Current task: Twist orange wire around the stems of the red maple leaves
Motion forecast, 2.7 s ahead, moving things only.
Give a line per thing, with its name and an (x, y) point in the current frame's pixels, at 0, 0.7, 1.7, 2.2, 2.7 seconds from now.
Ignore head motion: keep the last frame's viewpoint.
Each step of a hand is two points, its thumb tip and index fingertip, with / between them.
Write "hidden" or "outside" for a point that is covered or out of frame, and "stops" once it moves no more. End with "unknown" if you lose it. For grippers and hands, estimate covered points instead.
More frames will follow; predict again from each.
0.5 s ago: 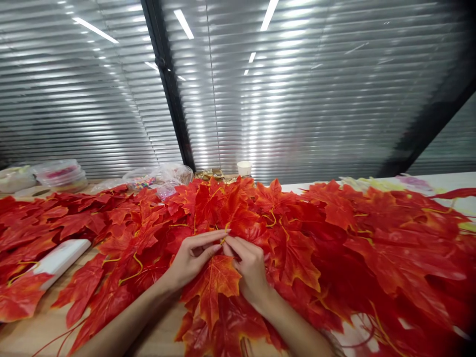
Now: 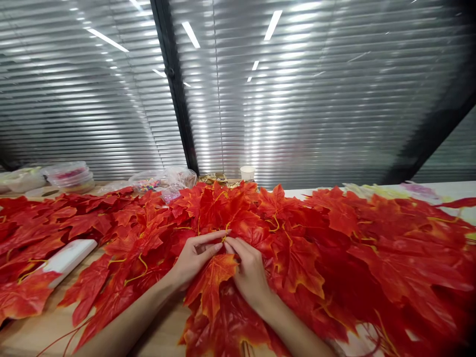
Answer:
red maple leaf garland on wire: (225, 228) (224, 231) (204, 233) (204, 232) (236, 249)
left hand: (223, 246)/(228, 234) (222, 246)/(228, 238) (175, 218)/(186, 213) (172, 216)/(182, 208) (205, 258)/(224, 256)
right hand: (234, 253)/(221, 252) (229, 246)/(220, 245) (229, 279)/(220, 282) (234, 297)/(233, 311) outside

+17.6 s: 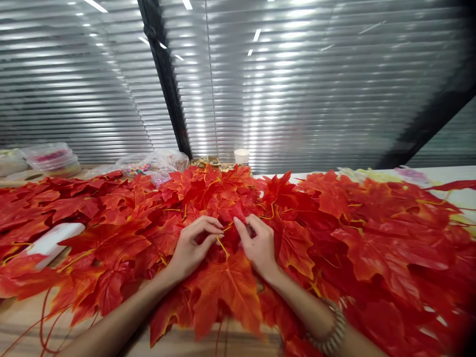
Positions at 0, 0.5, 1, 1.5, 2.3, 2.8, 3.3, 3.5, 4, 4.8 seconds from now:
red maple leaf garland on wire: (225, 216) (226, 218) (229, 216) (229, 215) (230, 215) (229, 214) (226, 214) (222, 211) (213, 213) (216, 213)
red maple leaf with yellow edges: (225, 288) (204, 262) (187, 240) (209, 208) (203, 236) (214, 215) (222, 192) hidden hidden hidden
right hand: (239, 221)/(248, 238) (236, 220)/(249, 238) (241, 217)/(251, 235) (248, 213)/(249, 225) (254, 209)/(255, 223) (267, 208)/(266, 222) (267, 206)/(265, 220) (266, 204)/(265, 217) (259, 203)/(260, 195) unknown

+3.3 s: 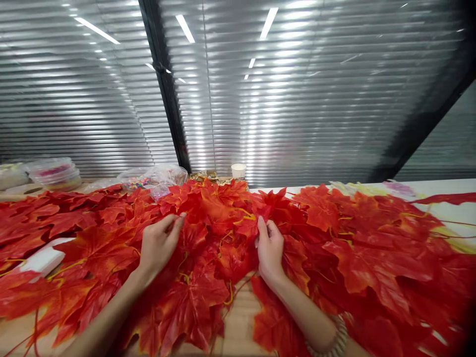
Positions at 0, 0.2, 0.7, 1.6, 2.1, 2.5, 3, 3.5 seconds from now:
red maple leaf garland on wire: (223, 228) (220, 224) (215, 224) (210, 222) stops
red maple leaf: hidden hidden hidden outside outside outside (331, 285) (279, 329)
left hand: (182, 219)/(181, 231) (143, 202)/(150, 211) (163, 214)/(153, 194) (175, 210)/(169, 213) (172, 211)/(163, 201) unknown
right hand: (262, 220)/(262, 234) (262, 218)/(261, 231) (255, 216)/(256, 208) unknown

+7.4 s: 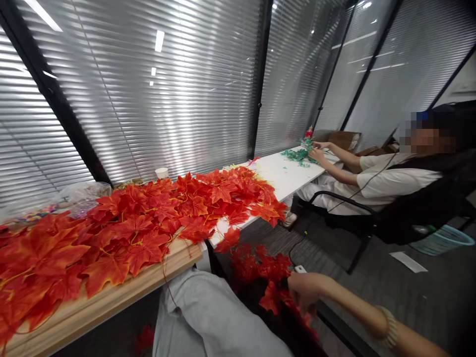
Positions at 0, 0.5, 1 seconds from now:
right hand: (305, 315)/(307, 317) (293, 229)/(296, 237) (252, 178)/(254, 185)

